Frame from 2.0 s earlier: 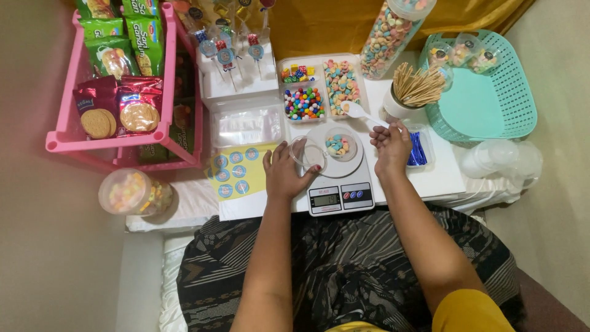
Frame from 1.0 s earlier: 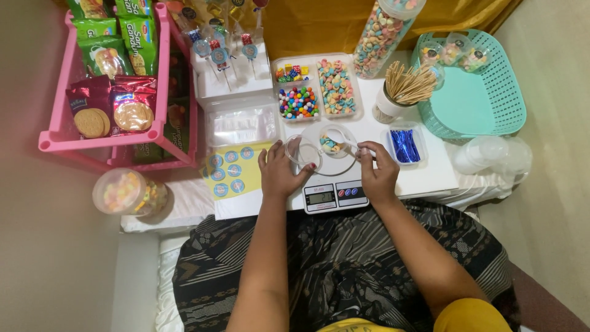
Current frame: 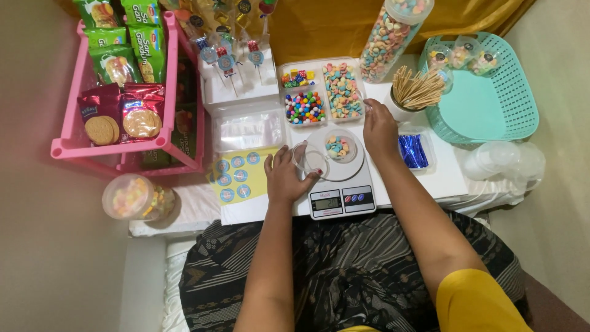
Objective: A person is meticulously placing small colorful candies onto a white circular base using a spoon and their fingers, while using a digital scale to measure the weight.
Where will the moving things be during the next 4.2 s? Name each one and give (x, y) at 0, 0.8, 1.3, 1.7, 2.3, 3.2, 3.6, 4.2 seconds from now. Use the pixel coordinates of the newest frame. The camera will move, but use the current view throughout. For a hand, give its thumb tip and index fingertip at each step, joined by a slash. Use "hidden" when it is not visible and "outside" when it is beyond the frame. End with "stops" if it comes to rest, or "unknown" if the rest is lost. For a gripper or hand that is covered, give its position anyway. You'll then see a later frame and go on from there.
white plastic spoon: (363, 101) (359, 102) (358, 110) (359, 115) (365, 116) (364, 118) (365, 128) (360, 158)
right hand: (368, 108)/(364, 101) (373, 108)/(368, 103) (366, 105)/(363, 109) (368, 109)/(364, 114) (395, 115)/(386, 113) (399, 123)/(392, 121) (406, 132)/(398, 130) (397, 159)/(386, 156)

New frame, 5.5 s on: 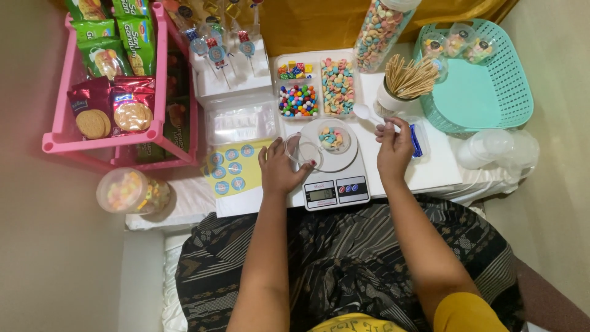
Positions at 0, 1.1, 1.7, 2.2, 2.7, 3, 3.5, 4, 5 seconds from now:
white plastic spoon: (371, 117) (354, 103) (349, 101) (346, 97) (358, 101) (356, 100) (349, 94) (355, 100) (356, 101)
right hand: (391, 124)/(387, 119) (378, 105)/(372, 102) (363, 99)/(359, 98) (356, 100)/(351, 96) (383, 104)/(378, 101) (374, 104)/(369, 101) (373, 97)/(366, 93) (381, 102)/(376, 99) (388, 106)/(383, 103)

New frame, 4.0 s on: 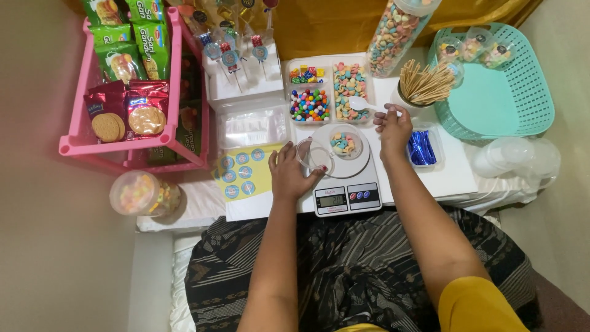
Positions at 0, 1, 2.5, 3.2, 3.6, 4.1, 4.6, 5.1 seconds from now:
right hand: (394, 108)/(389, 105) (401, 113)/(396, 110) (389, 110)/(386, 103) (388, 105)/(383, 102) (383, 109)/(376, 106) (394, 112)/(390, 108) (385, 110)/(378, 106) (397, 114)/(393, 109)

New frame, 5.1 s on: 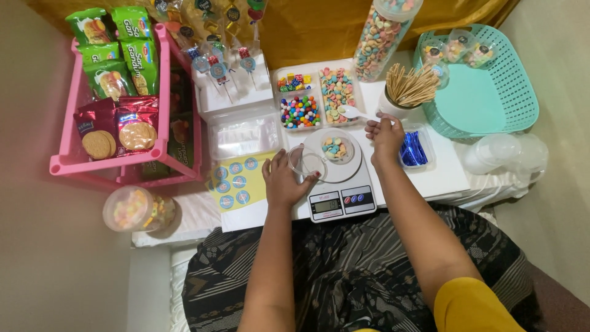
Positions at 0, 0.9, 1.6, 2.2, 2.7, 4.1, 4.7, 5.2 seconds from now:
white plastic spoon: (360, 114) (361, 157) (365, 122) (351, 107) (353, 108) (359, 120) (355, 157) (354, 158)
right hand: (385, 118)/(381, 114) (380, 152)/(372, 151) (384, 125)/(377, 121) (361, 110)/(356, 108) (370, 105)/(363, 103) (391, 127)/(387, 123) (373, 151)/(366, 148) (367, 153)/(358, 152)

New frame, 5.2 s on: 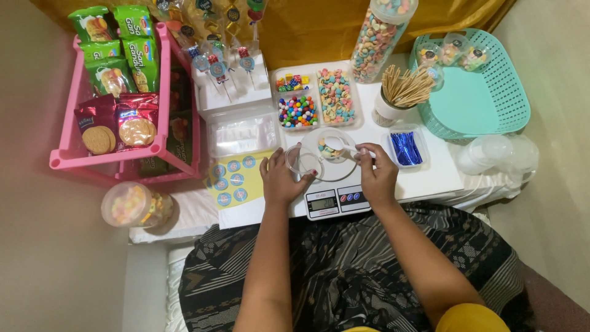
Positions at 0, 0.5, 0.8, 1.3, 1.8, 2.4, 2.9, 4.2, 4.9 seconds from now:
white plastic spoon: (352, 154) (352, 151) (358, 101) (333, 88) (350, 107) (356, 107) (355, 111) (351, 106) (355, 109)
right hand: (364, 149)/(356, 147) (367, 145)/(359, 144) (371, 107)/(366, 102) (343, 103)/(334, 94) (362, 123)/(358, 114) (371, 112)/(365, 107) (378, 120)/(373, 115) (372, 113)/(366, 108) (384, 119)/(377, 114)

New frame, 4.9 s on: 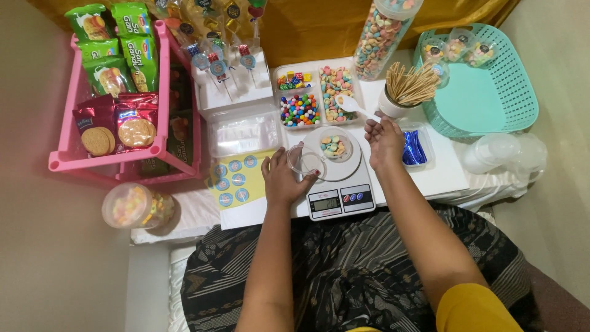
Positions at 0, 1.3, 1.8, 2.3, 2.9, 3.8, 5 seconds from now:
white plastic spoon: (357, 108) (362, 126) (348, 112) (356, 103) (350, 98) (350, 105) (360, 140)
right hand: (386, 118)/(379, 113) (387, 134)/(377, 129) (361, 122)/(354, 115) (371, 109)/(364, 102) (366, 106)/(360, 100) (375, 111)/(370, 107) (390, 145)/(383, 141)

